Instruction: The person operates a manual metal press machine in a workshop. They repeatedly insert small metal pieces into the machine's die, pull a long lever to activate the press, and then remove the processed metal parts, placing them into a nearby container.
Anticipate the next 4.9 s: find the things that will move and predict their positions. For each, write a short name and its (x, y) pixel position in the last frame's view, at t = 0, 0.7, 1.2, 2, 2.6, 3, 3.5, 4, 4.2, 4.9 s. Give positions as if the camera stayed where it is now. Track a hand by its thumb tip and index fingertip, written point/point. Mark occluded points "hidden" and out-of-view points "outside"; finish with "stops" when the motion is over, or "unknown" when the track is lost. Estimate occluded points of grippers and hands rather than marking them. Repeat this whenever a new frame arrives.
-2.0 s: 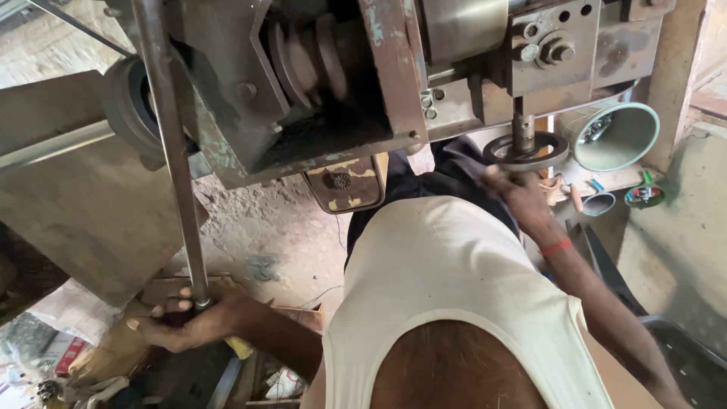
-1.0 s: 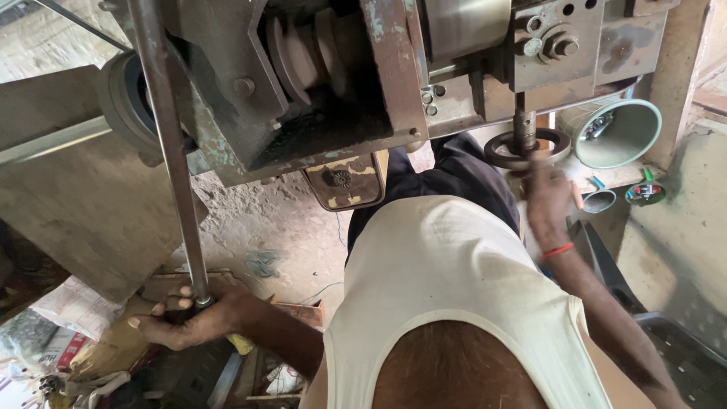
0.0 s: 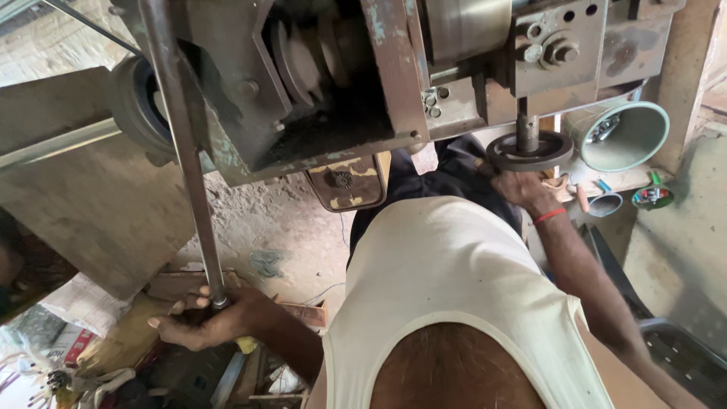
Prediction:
long steel lever with red cloth tie: (187, 153) (179, 150) (184, 149) (179, 151) (196, 151) (195, 148) (206, 148) (235, 158) (235, 159) (186, 150)
left hand: (203, 285)/(157, 320) (144, 330)/(162, 308) (192, 283)/(155, 317) (144, 322)/(166, 305) (202, 287)/(160, 322) (210, 288)/(167, 318) (216, 296)/(182, 308) (273, 298)/(261, 312) (275, 302)/(264, 316) (179, 312)/(146, 321)
right hand: (488, 166)/(493, 165) (555, 158)/(546, 150) (602, 138)/(558, 138) (492, 170)/(495, 165) (528, 162)/(531, 148) (501, 163)/(495, 155) (511, 156)/(502, 146) (503, 161)/(497, 150) (502, 162)/(498, 150) (501, 166)/(488, 152)

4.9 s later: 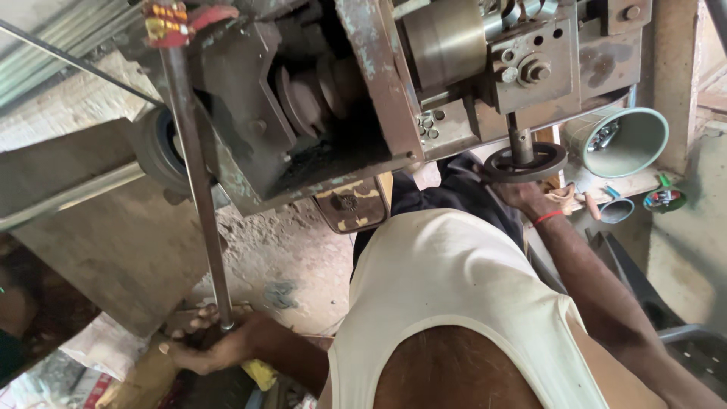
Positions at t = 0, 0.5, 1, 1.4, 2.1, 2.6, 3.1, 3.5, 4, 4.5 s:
long steel lever with red cloth tie: (199, 182) (193, 179) (196, 180) (193, 181) (194, 180) (214, 181) (206, 183) (193, 184) (198, 183) (201, 182)
left hand: (194, 328)/(164, 339) (205, 309)/(171, 338) (205, 303)/(173, 335) (204, 303)/(170, 336) (201, 304)/(165, 337) (240, 310)/(202, 343) (211, 312)/(172, 347) (204, 303)/(169, 342) (210, 302)/(177, 340) (202, 308)/(172, 339)
right hand: (491, 178)/(478, 166) (524, 165)/(521, 154) (589, 147)/(551, 154) (587, 143)/(553, 164) (523, 159)/(522, 156) (520, 173)/(521, 152) (496, 174)/(488, 166) (541, 167)/(535, 166) (582, 146)/(547, 150) (589, 143)/(551, 163)

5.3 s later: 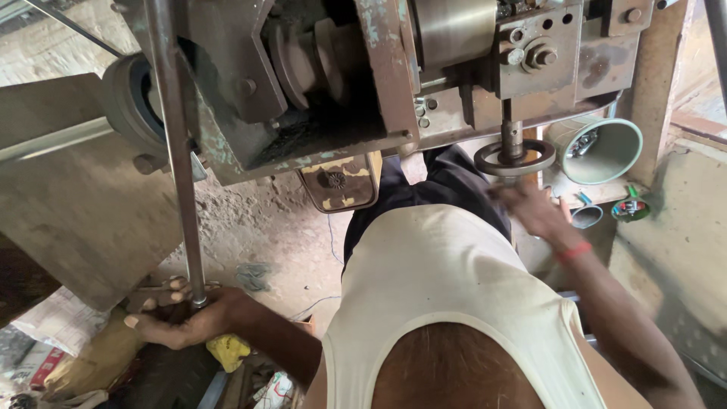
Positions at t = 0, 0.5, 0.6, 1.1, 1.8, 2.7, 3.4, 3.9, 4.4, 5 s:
long steel lever with red cloth tie: (178, 151) (196, 154) (197, 151) (195, 148) (207, 152) (294, 138) (270, 190) (239, 188) (217, 189) (182, 176)
black handwheel: (515, 157) (508, 153) (509, 152) (521, 154) (513, 155) (503, 263) outside stops
left hand: (171, 289)/(137, 323) (201, 288)/(161, 325) (207, 286)/(161, 324) (197, 297)/(159, 328) (224, 291)/(191, 316) (233, 225)/(244, 227) (269, 259)/(258, 244) (259, 226)/(244, 211) (251, 220)/(212, 208) (244, 224)/(215, 200)
right hand: (504, 193)/(495, 193) (482, 170)/(476, 159) (479, 170)/(473, 159) (480, 165)/(476, 160) (492, 160)/(484, 151) (548, 197)/(548, 196) (488, 219)/(479, 199) (471, 217)/(460, 199) (469, 204)/(458, 188) (522, 164)/(510, 146)

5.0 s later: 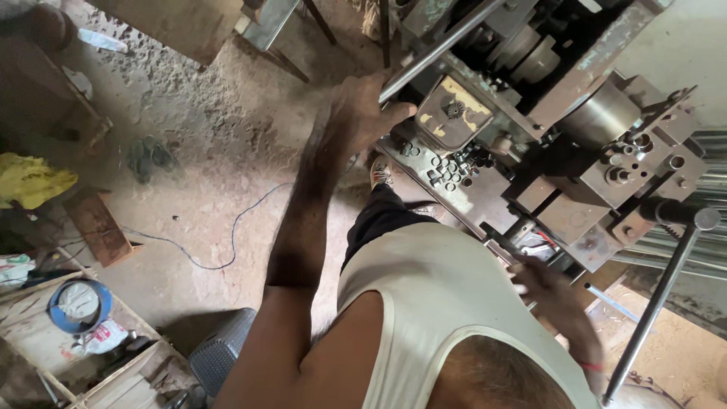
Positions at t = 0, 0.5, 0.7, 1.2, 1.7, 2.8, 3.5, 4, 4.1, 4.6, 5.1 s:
long steel lever with red cloth tie: (438, 49) (429, 45) (425, 47) (420, 46) (417, 47) (415, 47) (415, 50) (413, 53) (412, 54) (408, 56) (412, 52)
steel lever with round hub: (655, 307) (665, 276) (662, 279) (670, 276) (668, 272) (667, 268) (667, 265) (662, 266) stops
left hand: (413, 111)/(400, 83) (407, 106)/(389, 68) (406, 105)/(384, 64) (406, 97)/(387, 72) (403, 92)/(389, 75) (406, 93)/(381, 85) (405, 95)/(383, 83) (404, 99)/(383, 89) (404, 100)/(383, 88) (400, 98)/(383, 83) (400, 98)/(374, 79)
right hand: (522, 273)/(517, 259) (668, 250)/(696, 253) (681, 232)/(663, 245) (667, 225)/(663, 238) (661, 223)/(660, 231) (657, 219)/(658, 225) (656, 218)/(655, 229) (652, 221)/(652, 228) (650, 219)/(652, 231) (651, 220)/(654, 228) (649, 222)/(651, 234)

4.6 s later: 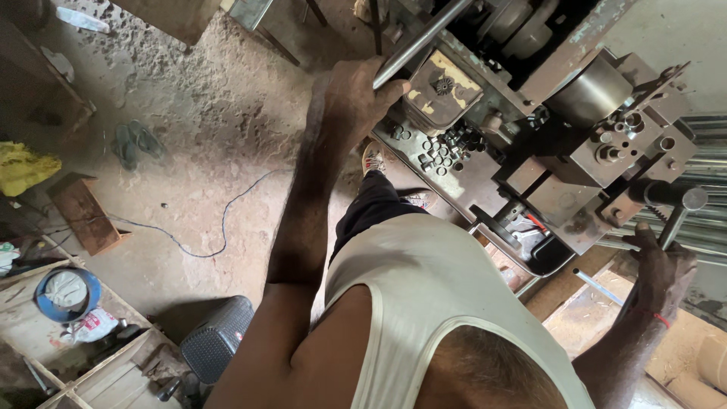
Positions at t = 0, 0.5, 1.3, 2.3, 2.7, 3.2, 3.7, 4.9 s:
long steel lever with red cloth tie: (419, 42) (424, 38) (437, 23) (436, 22) (460, 15) (397, 42) (430, 43) (468, 21)
steel lever with round hub: (649, 274) (645, 275) (643, 275) (646, 262) (630, 266) (620, 246) (632, 244) (610, 312)
left hand: (408, 85)/(391, 68) (407, 85)/(382, 64) (400, 86)/(384, 68) (398, 85)/(383, 70) (405, 93)/(383, 85) (383, 106)/(373, 93) (415, 136)/(389, 94) (368, 143)/(382, 141)
right hand: (642, 230)/(643, 239) (640, 232)/(640, 245) (636, 241)/(637, 251) (631, 236)/(634, 237) (614, 233)/(611, 232) (604, 210)/(602, 207) (615, 209)/(623, 219) (601, 255)/(597, 258)

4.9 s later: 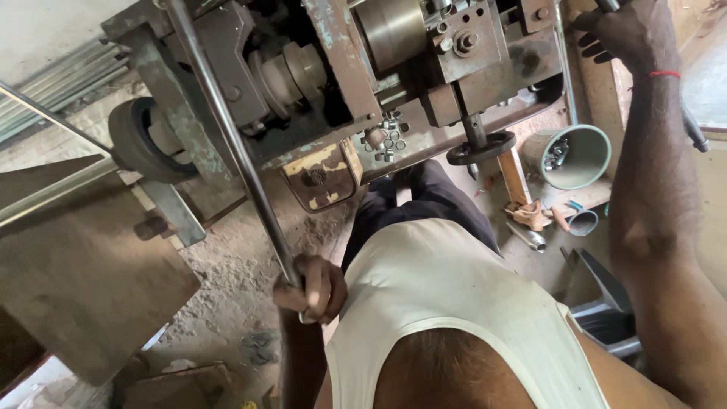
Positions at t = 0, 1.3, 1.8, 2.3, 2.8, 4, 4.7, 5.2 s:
long steel lever with red cloth tie: (236, 148) (224, 149) (224, 160) (227, 163) (226, 165) (230, 167) (229, 171) (224, 169)
steel lever with round hub: (653, 62) (619, 64) (608, 82) stops
bunch of small metal sleeves: (451, 6) (451, 6) (451, 6) (441, 13) (432, 16) hidden hidden hidden
left hand: (309, 305)/(312, 302) (250, 254)/(255, 247) (233, 253)/(256, 261) (240, 253)/(261, 260) (239, 254)/(262, 260) (243, 254)/(263, 259) (243, 257)/(264, 262) (239, 259)/(258, 262)
right hand: (584, 22)/(584, 24) (571, 36)/(598, 2) (487, 35)/outside (462, 5)/outside (440, 20)/(452, 2) (435, 5)/(435, 10) (432, 5)/(435, 12) outside

